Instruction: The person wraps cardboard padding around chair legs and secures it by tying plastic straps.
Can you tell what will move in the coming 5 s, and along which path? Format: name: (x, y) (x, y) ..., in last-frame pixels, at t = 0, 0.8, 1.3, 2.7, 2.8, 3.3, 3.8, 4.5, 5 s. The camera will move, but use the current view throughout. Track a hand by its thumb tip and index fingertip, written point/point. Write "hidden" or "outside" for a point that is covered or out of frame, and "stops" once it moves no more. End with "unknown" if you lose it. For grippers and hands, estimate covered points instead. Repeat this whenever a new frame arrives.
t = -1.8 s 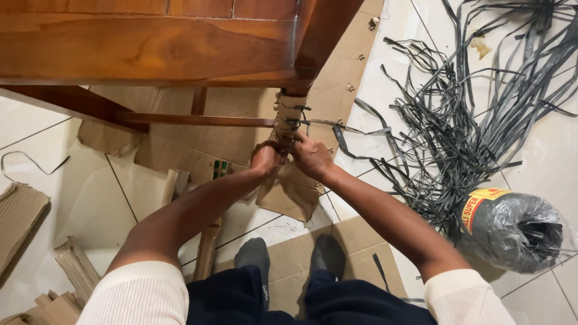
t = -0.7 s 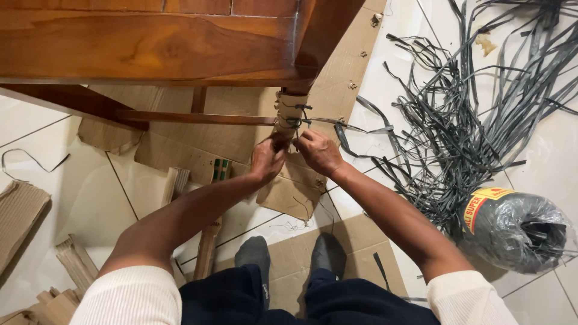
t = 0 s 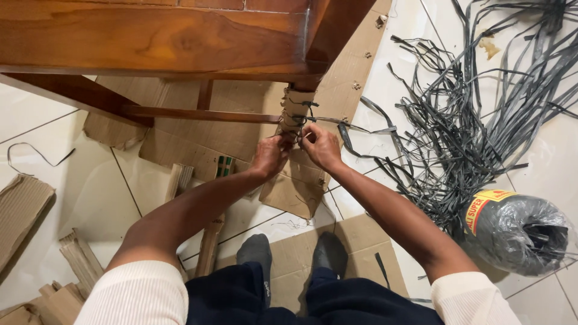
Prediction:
left hand: (286, 149)/(292, 141) (286, 149)/(292, 138) (285, 149)/(285, 144) (283, 146)/(281, 149) (289, 147)/(286, 149) (290, 140)/(293, 137) (287, 135)/(287, 132) stops

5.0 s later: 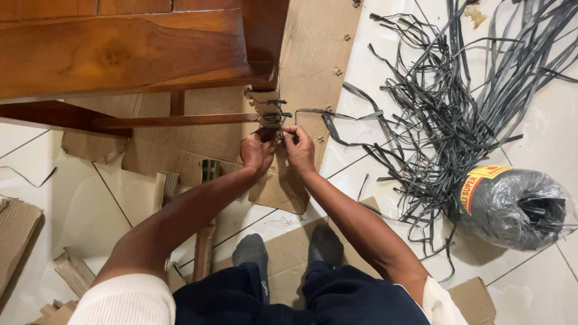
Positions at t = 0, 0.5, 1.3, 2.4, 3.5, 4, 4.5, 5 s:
right hand: (285, 133)/(283, 130) (283, 135)/(279, 130) (285, 129)/(280, 131) (285, 129)/(285, 129) (285, 139)/(288, 140) (285, 142)/(288, 143) (286, 142)/(289, 144) (308, 109)/(310, 106)

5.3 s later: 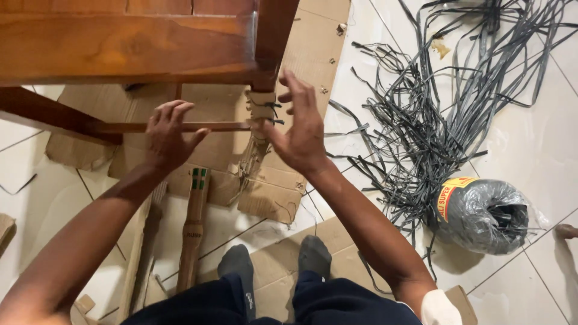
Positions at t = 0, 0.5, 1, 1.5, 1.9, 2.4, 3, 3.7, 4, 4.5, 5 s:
wooden chair: (149, 50) (161, 55) (155, 24) (164, 23) (169, 50) (202, 65) stops
folded cardboard strip with green print: (193, 230) (193, 230) (193, 230) (193, 230) (193, 230) (193, 230) (219, 232) (230, 190) (222, 174) (235, 160) (233, 164)
left hand: (207, 129)/(192, 109) (194, 132)/(164, 114) (215, 102)/(194, 91) (222, 102)/(207, 101) (227, 127)/(211, 126) (244, 157)/(222, 149) (269, 198)/(265, 199) (250, 188)/(255, 180) (251, 155)/(258, 150) (257, 158)/(258, 138) (219, 173)/(227, 145)
right hand: (258, 118)/(288, 70) (255, 91)/(282, 51) (294, 20)/outside (298, 23)/(308, 9) (308, 48)/(317, 35) (348, 122)/(352, 110) (334, 202)/(333, 194) (301, 188)/(296, 183) (289, 169)/(283, 162) (288, 157)/(291, 148) (295, 160)/(301, 156)

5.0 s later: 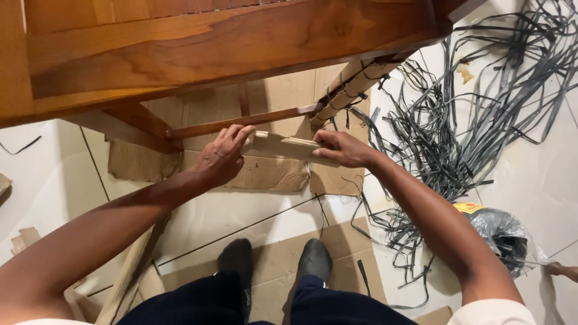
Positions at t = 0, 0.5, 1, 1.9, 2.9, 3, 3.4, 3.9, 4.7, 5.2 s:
folded cardboard strip with green print: (266, 146) (248, 129) (243, 119) (253, 117) (258, 115) stops
black plastic strap: hidden hidden hidden hidden hidden hidden hidden (434, 164) (378, 183) (356, 164)
left hand: (237, 155)/(251, 129) (224, 141)/(225, 119) (224, 141)/(212, 112) (255, 147)/(252, 102) (347, 180)/(354, 169) (347, 180)/(351, 170) (348, 179)/(352, 169) (329, 184)/(330, 175) (338, 179)/(347, 170) (342, 165)/(341, 166)
right hand: (314, 154)/(318, 151) (304, 136)/(302, 120) (299, 113)/(286, 102) (298, 134)/(297, 102) (420, 174)/(434, 161) (421, 174)/(432, 162) (424, 181)/(426, 173) (428, 168)/(432, 155) (377, 188)/(372, 179) (368, 176)/(364, 164)

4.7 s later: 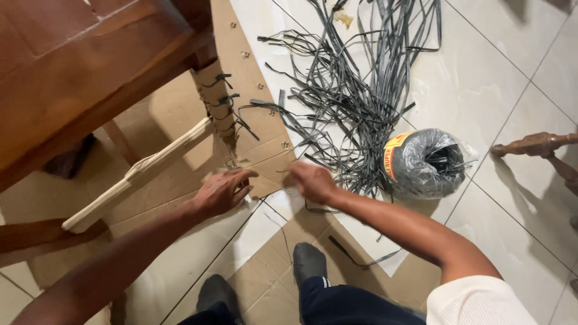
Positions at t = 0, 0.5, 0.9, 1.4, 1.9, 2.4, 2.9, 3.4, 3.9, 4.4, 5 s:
black plastic strap: (294, 170) (253, 168) (243, 146) (234, 148) (211, 160) (231, 167) (233, 170) (225, 181) (212, 166) (212, 160) (247, 184)
left hand: (248, 189)/(254, 176) (244, 175)/(247, 175) (215, 129)/(230, 137) (194, 149)/(201, 154) (184, 162)/(192, 167) (211, 170)/(218, 172) (223, 180)/(221, 180) (215, 168)/(220, 172) (184, 155)/(187, 163) (210, 162)/(210, 163) (189, 153)/(177, 138)
right hand: (294, 176)/(286, 169) (263, 177)/(256, 167) (259, 156)/(250, 152) (268, 140)/(265, 147) (314, 105)/(310, 111) (254, 159)/(248, 170) (240, 166)/(237, 176) (230, 198)/(234, 204) (258, 176)/(261, 184) (224, 166)/(220, 174) (250, 183)/(256, 191)

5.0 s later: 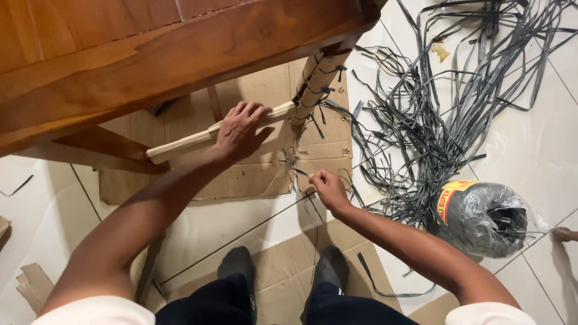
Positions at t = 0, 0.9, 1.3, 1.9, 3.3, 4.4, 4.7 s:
black plastic strap: (305, 174) (287, 137) (285, 126) (284, 107) (279, 110) (282, 121) (284, 124)
left hand: (273, 127)/(268, 110) (278, 112)/(266, 118) (284, 106)/(277, 108) (279, 104)/(278, 105) (274, 103)/(270, 101) (279, 107)/(278, 105) (276, 112)/(280, 106)
right hand: (310, 174)/(311, 184) (286, 128)/(286, 133) (284, 130)/(285, 133) (293, 116)/(292, 121) (290, 127)/(282, 129) (288, 131)/(288, 136) (293, 135)/(296, 138)

